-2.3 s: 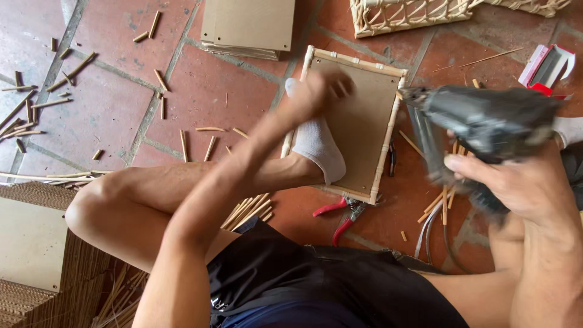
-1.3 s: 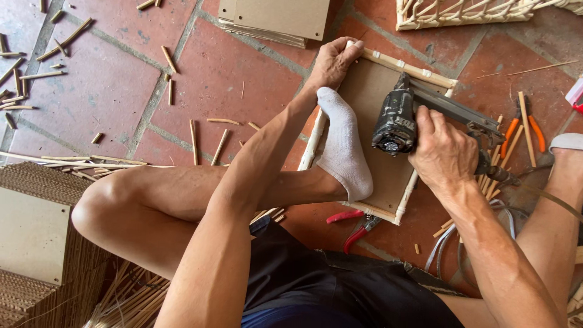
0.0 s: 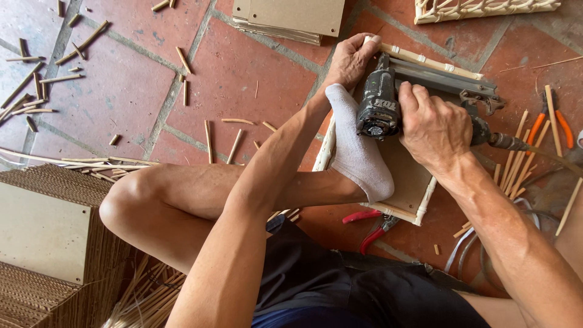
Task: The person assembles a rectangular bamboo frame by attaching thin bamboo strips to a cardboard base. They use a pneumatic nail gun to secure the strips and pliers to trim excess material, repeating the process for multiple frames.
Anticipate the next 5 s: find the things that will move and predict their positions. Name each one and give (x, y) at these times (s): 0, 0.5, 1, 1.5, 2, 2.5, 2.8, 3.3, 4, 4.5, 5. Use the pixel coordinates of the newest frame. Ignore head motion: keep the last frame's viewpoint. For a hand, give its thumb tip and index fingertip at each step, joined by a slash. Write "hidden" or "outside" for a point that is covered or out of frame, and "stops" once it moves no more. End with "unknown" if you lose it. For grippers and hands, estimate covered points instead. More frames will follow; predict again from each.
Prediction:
pneumatic nail gun: (421, 105) (484, 155) (460, 276) (440, 238) stops
bamboo frame with cardboard base: (396, 132) (397, 130) (396, 137) (394, 144) (394, 144) (416, 127) (422, 117) (370, 94) stops
right hand: (414, 103)/(410, 83) (476, 163)/(475, 128) (460, 252)/(447, 250) (444, 218)/(445, 229) (452, 74)/(464, 51) (467, 148)/(474, 159) (473, 131)/(472, 133) (460, 132)/(453, 128) (487, 167)/(479, 161) (493, 185)/(486, 182) (483, 188)/(477, 184)

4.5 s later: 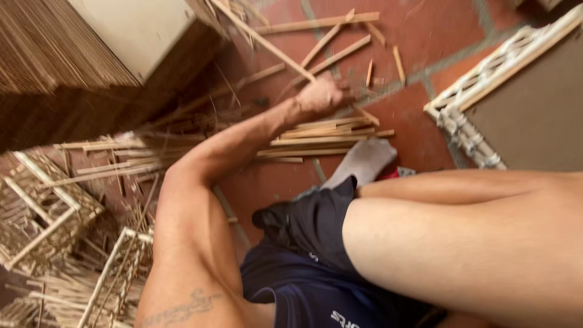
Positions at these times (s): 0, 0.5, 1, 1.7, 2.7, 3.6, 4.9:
red-handled pruning shears: (396, 171) (396, 171) (396, 171) (396, 171) (396, 171) (396, 171) (394, 205)
pair of long bamboo strips: hidden hidden hidden (496, 64) (456, 123) (477, 164) (493, 171)
left hand: (351, 102)/(352, 96) (314, 128)/(313, 126) outside (397, 208)/(411, 203) (413, 118)/(428, 112) (428, 152)/(437, 145) (435, 155)/(441, 149)
right hand: (536, 265)/(530, 258) (522, 261)/(517, 254) (521, 240)/(517, 234) (493, 235)/(488, 231) (470, 181)/(482, 173) (474, 194)/(485, 194) (381, 205)/(406, 195)

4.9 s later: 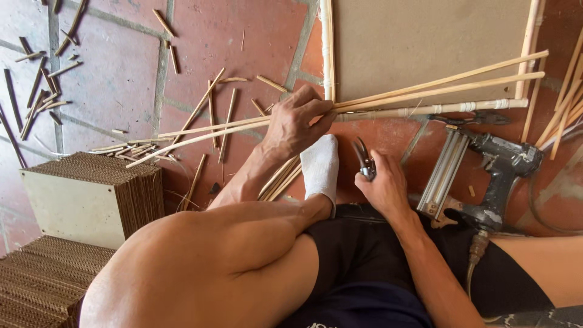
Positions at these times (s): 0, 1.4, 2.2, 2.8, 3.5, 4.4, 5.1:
bamboo frame with cardboard base: (428, 41) (428, 41) (428, 41) (428, 41) (425, 24) (411, 19) (420, 15)
pair of long bamboo strips: (337, 108) (336, 135) (246, 135) (183, 122) (173, 117) stops
short cut bamboo strip: hidden hidden (416, 224) (408, 189) (450, 244) outside outside
left hand: (333, 112)/(330, 105) (356, 137)/(355, 132) (347, 165)/(347, 158) (268, 125)/(266, 121) (335, 47)/(312, 0) outside outside
right hand: (363, 172)/(375, 147) (357, 193)/(358, 169) (350, 188)/(373, 158) (420, 222)/(422, 208) (493, 279)/(493, 263) outside outside

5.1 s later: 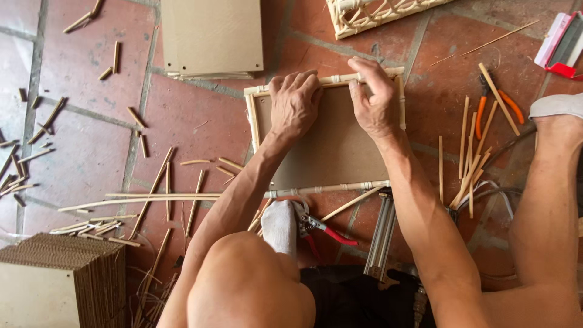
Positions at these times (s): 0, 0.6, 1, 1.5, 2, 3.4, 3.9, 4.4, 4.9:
pneumatic nail gun: (394, 239) (394, 239) (394, 239) (394, 239) (394, 239) (394, 239) (455, 257) (467, 140) (428, 119)
short cut bamboo strip: (335, 84) (332, 84) (336, 83) (327, 82) (321, 79) hidden (340, 86) (331, 82) (327, 82)
left hand: (319, 91)/(315, 84) (319, 84)/(315, 82) (325, 81)/(317, 78) (298, 84)/(304, 73) (148, 96)/(164, 95) (341, 79)/(355, 79) (339, 76)/(363, 76) (340, 68)/(367, 74) (351, 73)/(372, 75)
right hand: (352, 80)/(346, 75) (378, 69)/(382, 58) (379, 74)/(379, 63) (372, 65)/(377, 52) (367, 54)/(372, 43) (433, 245)/(440, 252) (461, 244)/(457, 236) (469, 149)/(473, 125) (431, 128)/(423, 107)

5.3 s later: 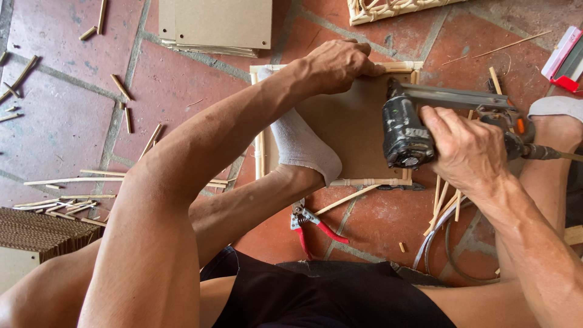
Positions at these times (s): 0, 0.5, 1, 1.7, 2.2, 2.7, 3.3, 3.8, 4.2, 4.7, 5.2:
pneumatic nail gun: (442, 123) (411, 122) (380, 121) (349, 121) (320, 118) (314, 120) (307, 116) (413, 247) outside outside (465, 316)
bamboo frame with cardboard base: (335, 124) (339, 122) (339, 120) (339, 121) (344, 114) (341, 114) (340, 116) (345, 117) (336, 124) (276, 81) (306, 116)
short cut bamboo strip: (339, 72) (343, 72) (338, 70) (332, 71) (330, 69) (324, 71) (318, 72) (320, 202) stops
left hand: (363, 66)/(381, 69) (334, 63)/(347, 64) (301, 59)/(312, 65) (271, 63)/(285, 61) (279, 64)/(282, 59) (282, 61)/(285, 54) (277, 54)/(282, 45) (278, 57)/(278, 49) (403, 160)/(406, 143) (291, 48)/(272, 17) (265, 84)/(251, 102)
right hand: (424, 134)/(425, 109) (408, 128)/(406, 105) (388, 120)/(378, 103) (356, 113)/(348, 98) (340, 116)/(331, 98) (330, 110)/(325, 97) (322, 106)/(311, 96) (440, 258)/(421, 203) outside/(397, 317) outside/(379, 309) (420, 262)/(429, 238)

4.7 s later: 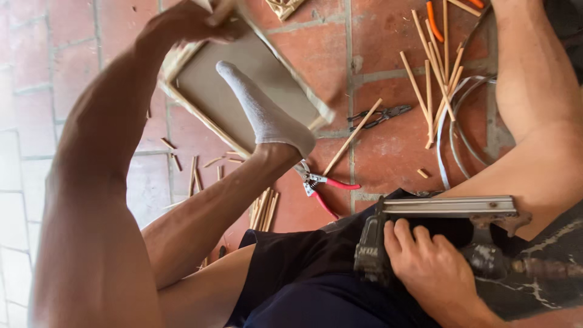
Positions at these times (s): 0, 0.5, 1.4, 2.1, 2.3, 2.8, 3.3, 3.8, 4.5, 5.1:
pneumatic nail gun: (428, 237) (424, 152) (408, 160) (389, 166) stops
bamboo frame with cardboard base: (246, 80) (288, 98) (286, 105) (288, 95) (284, 100) stops
black pliers: (378, 116) (378, 116) (378, 116) outside (254, 33) (308, 37) (353, 56) (386, 69) (387, 77) (387, 77)
short cut bamboo strip: (353, 138) (353, 138) (353, 138) (353, 138) (353, 138) (353, 138) (381, 169) (358, 164) (293, 62) (299, 70)
left hand: (234, 47)/(219, 39) (240, 87)/(242, 107) (313, 126)/(314, 98) (323, 110)/(325, 85) (321, 107)/(324, 84) (324, 110)/(330, 89) (360, 182)/(362, 168) (337, 177)/(337, 174) (283, 50)/(287, 50) (280, 68)/(286, 64)
right hand: (407, 246)/(392, 217) (418, 156)/(413, 129) (410, 197)/(404, 182) (386, 5)/(384, 4) (264, 40)/(261, 39) (303, 41)/(297, 38) unknown

